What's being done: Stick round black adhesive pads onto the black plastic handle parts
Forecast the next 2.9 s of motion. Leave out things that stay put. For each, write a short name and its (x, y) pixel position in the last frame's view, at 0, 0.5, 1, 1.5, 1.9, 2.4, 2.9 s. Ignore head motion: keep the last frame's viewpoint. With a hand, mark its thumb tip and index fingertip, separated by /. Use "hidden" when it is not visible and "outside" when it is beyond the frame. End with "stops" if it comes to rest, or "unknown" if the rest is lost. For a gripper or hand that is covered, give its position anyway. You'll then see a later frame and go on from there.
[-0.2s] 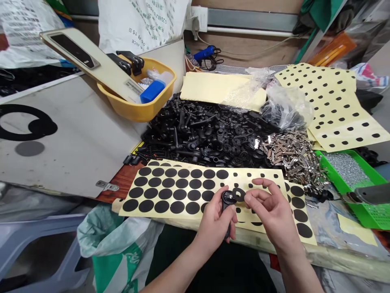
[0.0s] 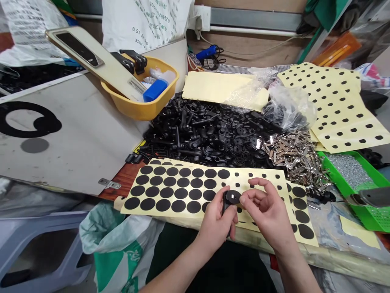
left hand: (238, 203)/(231, 188) (237, 204)/(232, 188) (237, 205)/(231, 188) (236, 205)/(231, 188) (237, 209)/(232, 189) (229, 195)/(232, 189) (229, 198)/(230, 190)

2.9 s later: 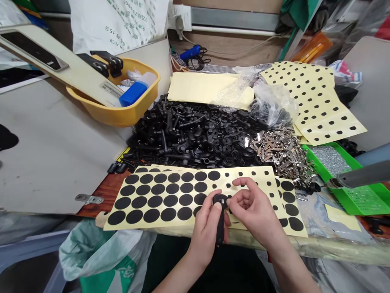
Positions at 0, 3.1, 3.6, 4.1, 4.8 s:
black plastic handle part: hidden hidden (197, 128) (203, 126) (205, 208)
right hand: (228, 200)/(234, 185) (197, 129)/(201, 127) (192, 129)/(197, 126) (197, 124)/(204, 118) (211, 203)/(210, 195)

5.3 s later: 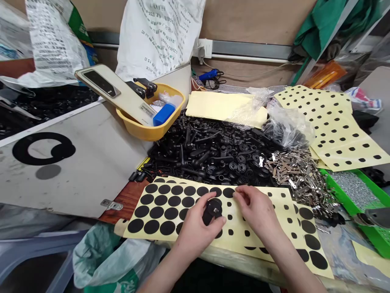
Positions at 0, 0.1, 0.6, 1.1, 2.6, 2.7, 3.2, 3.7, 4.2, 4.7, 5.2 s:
black plastic handle part: (211, 212) (217, 213) (222, 212) (221, 212) (228, 214) (228, 215) (229, 213) stops
round black adhesive pad: (229, 192) (229, 192) (228, 194) (226, 194) (246, 202) (246, 205) (235, 207) stops
left hand: (224, 217)/(218, 194) (223, 222)/(222, 195) (216, 216)/(230, 196) (217, 215)/(229, 198) (238, 210)/(230, 194) (237, 211)/(229, 194) (236, 212)/(230, 195) stops
right hand: (237, 194)/(234, 195) (234, 194)/(233, 196) (234, 198)/(232, 195) (231, 199)/(231, 202) (253, 201)/(257, 193) (253, 204)/(262, 187) (243, 204)/(250, 192) (245, 204)/(253, 191) (243, 203)/(250, 192) (241, 203)/(247, 192) (240, 203)/(247, 190)

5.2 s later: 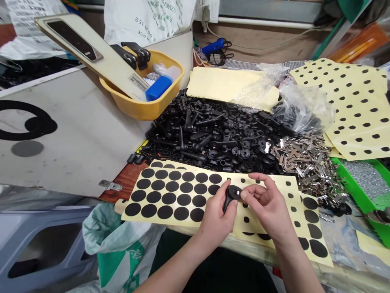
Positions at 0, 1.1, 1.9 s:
black plastic handle part: (229, 198) (231, 206) (231, 204)
left hand: (235, 200)/(232, 180) (232, 192)/(236, 185) (232, 194)/(235, 186)
right hand: (242, 190)/(249, 177) (242, 192)/(249, 180) (240, 193)/(246, 186)

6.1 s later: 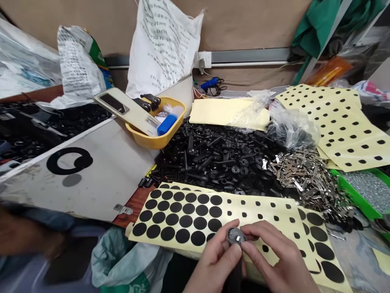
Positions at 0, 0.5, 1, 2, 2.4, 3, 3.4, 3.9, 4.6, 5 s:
black plastic handle part: (235, 251) (196, 222) (205, 234) (202, 223) (202, 218) (218, 218) (230, 228) (224, 230) (233, 255) (233, 267)
round black adhesive pad: (215, 212) (215, 212) (215, 212) (216, 224) (211, 223) (240, 214) (246, 222) (252, 195) (237, 197) (231, 217)
left hand: (239, 242)/(240, 223) (205, 227)/(202, 199) (206, 242)/(218, 218) (202, 232)/(218, 215) (198, 229)/(219, 220) (222, 223)/(225, 200) (239, 229)/(233, 208) (235, 232)/(223, 202) (246, 263)/(242, 220) (244, 279)/(250, 257)
right hand: (245, 241)/(239, 236) (225, 209)/(223, 214) (224, 214)/(221, 216) (218, 227)/(212, 224) (217, 232)/(214, 232) (247, 217)/(250, 219) (252, 221)/(258, 205) (254, 217)/(266, 196) (236, 235)/(250, 201) (243, 251)/(252, 211)

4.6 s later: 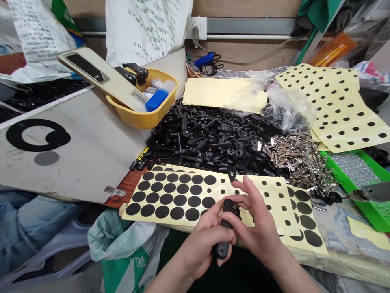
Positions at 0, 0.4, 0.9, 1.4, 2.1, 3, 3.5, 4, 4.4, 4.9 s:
black plastic handle part: (227, 227) (227, 237) (234, 223) (230, 221) (232, 222) (234, 222) (233, 222) (233, 221) stops
round black adhesive pad: (232, 175) (226, 193) (259, 192) (241, 210) (237, 208) stops
left hand: (239, 233)/(236, 198) (237, 246)/(243, 228) (242, 230)/(241, 202) (240, 219)/(236, 200) (241, 220)/(238, 201) (242, 221)/(239, 201) (242, 222)/(239, 201) (243, 221)/(238, 200) stops
right hand: (230, 210)/(245, 177) (236, 223)/(248, 186) (268, 196)/(277, 176) (250, 203)/(253, 180) (247, 202)/(250, 180) (247, 203)/(250, 182) (246, 202)/(250, 183) (247, 203)/(249, 183) (248, 205)/(250, 183) (248, 206)/(250, 184)

